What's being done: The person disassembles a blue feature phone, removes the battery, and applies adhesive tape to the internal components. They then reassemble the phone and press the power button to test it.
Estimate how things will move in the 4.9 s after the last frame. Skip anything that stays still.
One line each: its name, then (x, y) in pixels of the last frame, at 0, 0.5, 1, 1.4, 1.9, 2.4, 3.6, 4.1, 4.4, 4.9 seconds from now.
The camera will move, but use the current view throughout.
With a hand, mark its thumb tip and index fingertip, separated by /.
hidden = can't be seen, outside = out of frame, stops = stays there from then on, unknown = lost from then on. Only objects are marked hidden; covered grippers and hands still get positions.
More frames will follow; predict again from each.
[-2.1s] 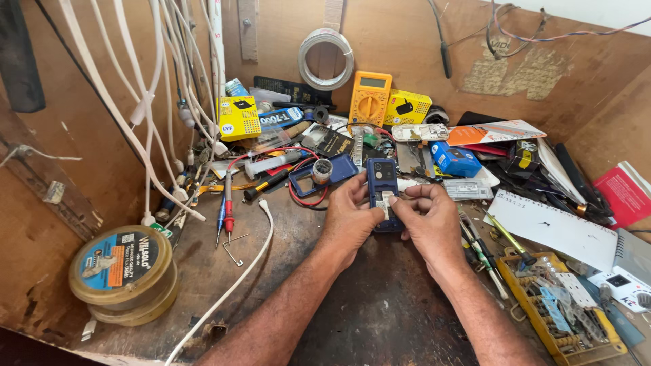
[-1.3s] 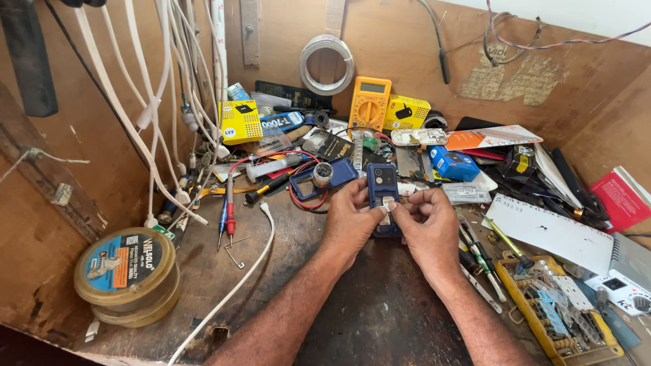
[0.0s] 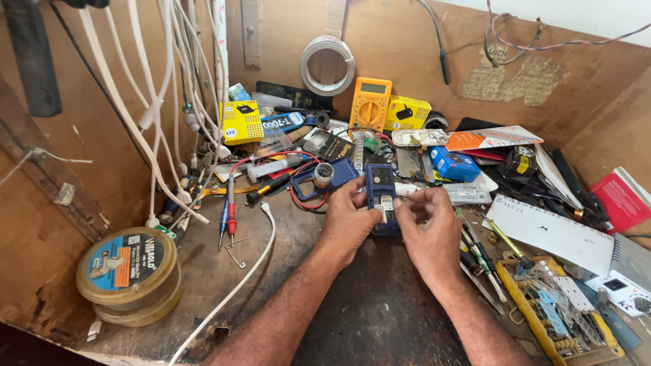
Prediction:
blue feature phone: (382, 199) (364, 192) stops
left hand: (380, 214)/(373, 177) (366, 203)/(361, 172) (365, 203)/(361, 172) (366, 201)/(360, 173) (364, 206)/(361, 174) (365, 203)/(361, 174) (366, 206)/(364, 174) (366, 206)/(364, 175) (362, 190)/(362, 174) (343, 174)/(358, 177)
right hand: (398, 202)/(412, 198) (398, 226)/(370, 189) (392, 228)/(366, 190) (392, 229)/(367, 192) (407, 222)/(393, 180) (390, 227)/(374, 192) (392, 226)/(381, 190) (399, 224)/(384, 188) (404, 221)/(380, 199) (393, 230)/(372, 206)

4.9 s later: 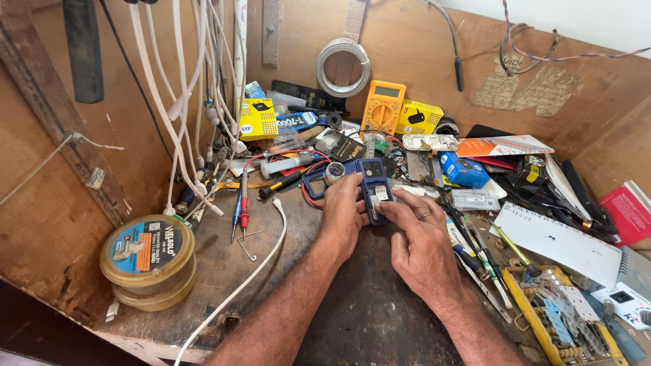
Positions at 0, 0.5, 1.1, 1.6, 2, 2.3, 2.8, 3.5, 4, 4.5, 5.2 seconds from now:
left hand: (357, 174)/(372, 178) (358, 178)/(371, 176) (378, 202)/(371, 173) (377, 205)/(369, 172) (379, 201)/(370, 174) (379, 201)/(369, 174) (380, 200)/(370, 175) (378, 203)/(369, 174) (378, 206)/(370, 176) (377, 204)/(370, 176) (374, 194)/(367, 178)
right hand: (405, 232)/(385, 207) (402, 230)/(385, 205) (416, 221)/(404, 196) (414, 222)/(403, 194) (400, 233)/(386, 188) (398, 232)/(387, 189) (397, 232)/(387, 193) (400, 228)/(390, 192) (397, 226)/(388, 194) (390, 226)/(382, 194) (392, 226)/(383, 193)

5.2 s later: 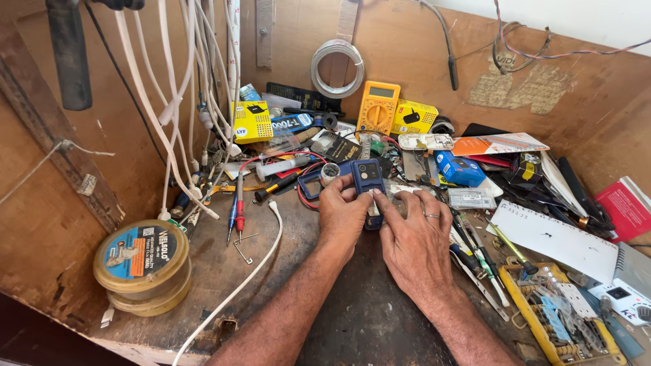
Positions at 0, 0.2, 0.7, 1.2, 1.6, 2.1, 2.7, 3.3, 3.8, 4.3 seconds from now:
blue feature phone: (371, 193) (372, 194) (369, 194) (372, 194) (374, 194) (382, 197) (389, 205) (389, 211) (396, 226) hidden
left hand: (370, 193)/(362, 177) (370, 194)/(363, 178) (367, 194)/(361, 177) (372, 205)/(363, 177) (372, 198)/(363, 176) (365, 169)/(375, 180) (355, 169)/(368, 184) (374, 180)/(370, 180) (383, 174)/(384, 159) (287, 90)/(301, 66)
right hand: (388, 225)/(378, 193) (388, 225)/(378, 193) (387, 226)/(378, 197) (389, 224)/(381, 197) (396, 216)/(395, 193) (373, 221)/(400, 190) (381, 227)/(410, 203) (374, 226)/(408, 211) (384, 226)/(408, 208) (348, 180)/(355, 132)

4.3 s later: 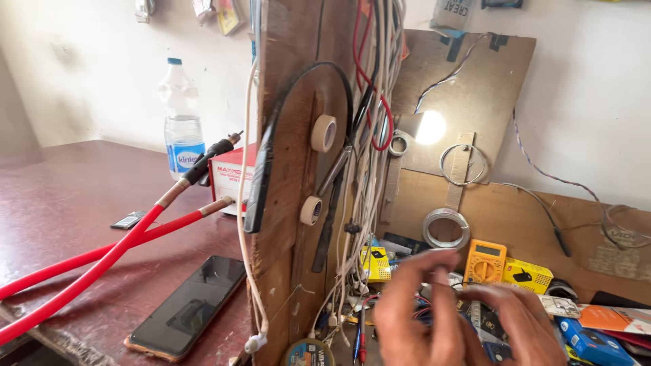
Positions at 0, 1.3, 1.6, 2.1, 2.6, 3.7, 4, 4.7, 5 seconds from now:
small white tape roll: (311, 210) (349, 236) (423, 277) (504, 322) (504, 324) (498, 330) stops
left hand: (439, 274)/(447, 262) (348, 282)/(343, 267) (418, 301)/(411, 286) (491, 313)/(497, 301) (491, 312)/(497, 311) (483, 318)/(499, 324) (490, 323)/(496, 324) (496, 333)/(499, 327) (498, 338)/(501, 331)
right hand: (466, 326)/(472, 290) (324, 226)/(329, 205) (427, 278)/(438, 260) (506, 333)/(525, 312) (505, 334)/(518, 315) (509, 341)/(513, 329) (513, 337)/(516, 327) (508, 337)/(511, 332) (512, 338)/(514, 335)

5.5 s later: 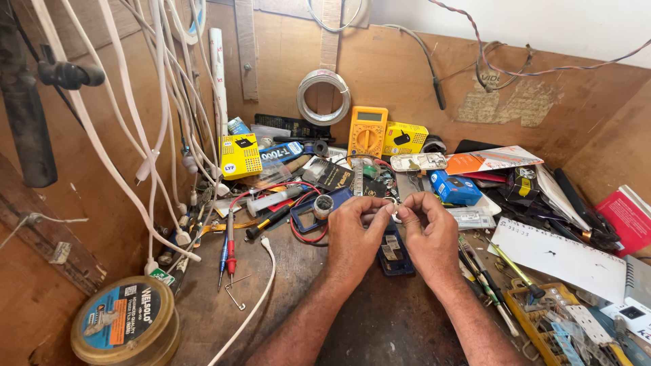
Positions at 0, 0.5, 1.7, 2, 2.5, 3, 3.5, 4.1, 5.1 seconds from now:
small white tape roll: (390, 207) (381, 206) (380, 211) (382, 211) (383, 209) (385, 208) hidden hidden (283, 203)
small strip of clear adhesive tape: hidden hidden hidden hidden (396, 210) (397, 209) (421, 197) (396, 204) (391, 208)
left hand: (389, 208)/(388, 205) (383, 201)/(381, 202) (387, 216)/(380, 212) (387, 217)/(382, 214) (389, 217)/(384, 212) (390, 220)/(385, 213) (357, 181)/(346, 167) (320, 176)/(298, 149) (384, 210)/(372, 184)
right hand: (400, 209)/(404, 210) (406, 201)/(408, 194) (397, 218)/(401, 213) (399, 216)/(402, 213) (398, 213)/(399, 213) (398, 209)/(396, 214) (419, 200)/(422, 204) (399, 207)/(401, 208) (402, 206)/(392, 211)

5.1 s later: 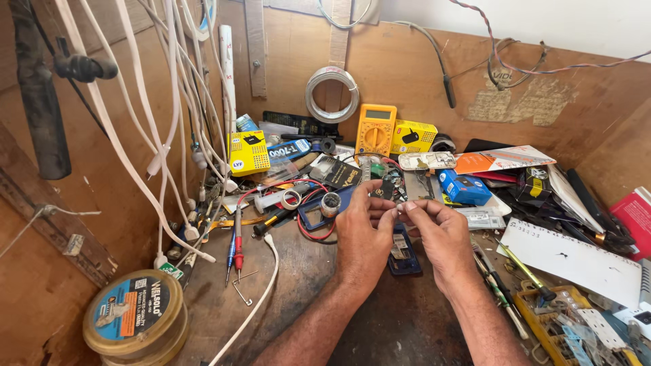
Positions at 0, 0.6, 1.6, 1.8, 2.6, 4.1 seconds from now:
left hand: (392, 210)/(381, 183) (390, 213)/(380, 185) (392, 211)/(385, 179) (390, 212)/(386, 179) (390, 211)/(374, 188) (383, 209)/(383, 200)

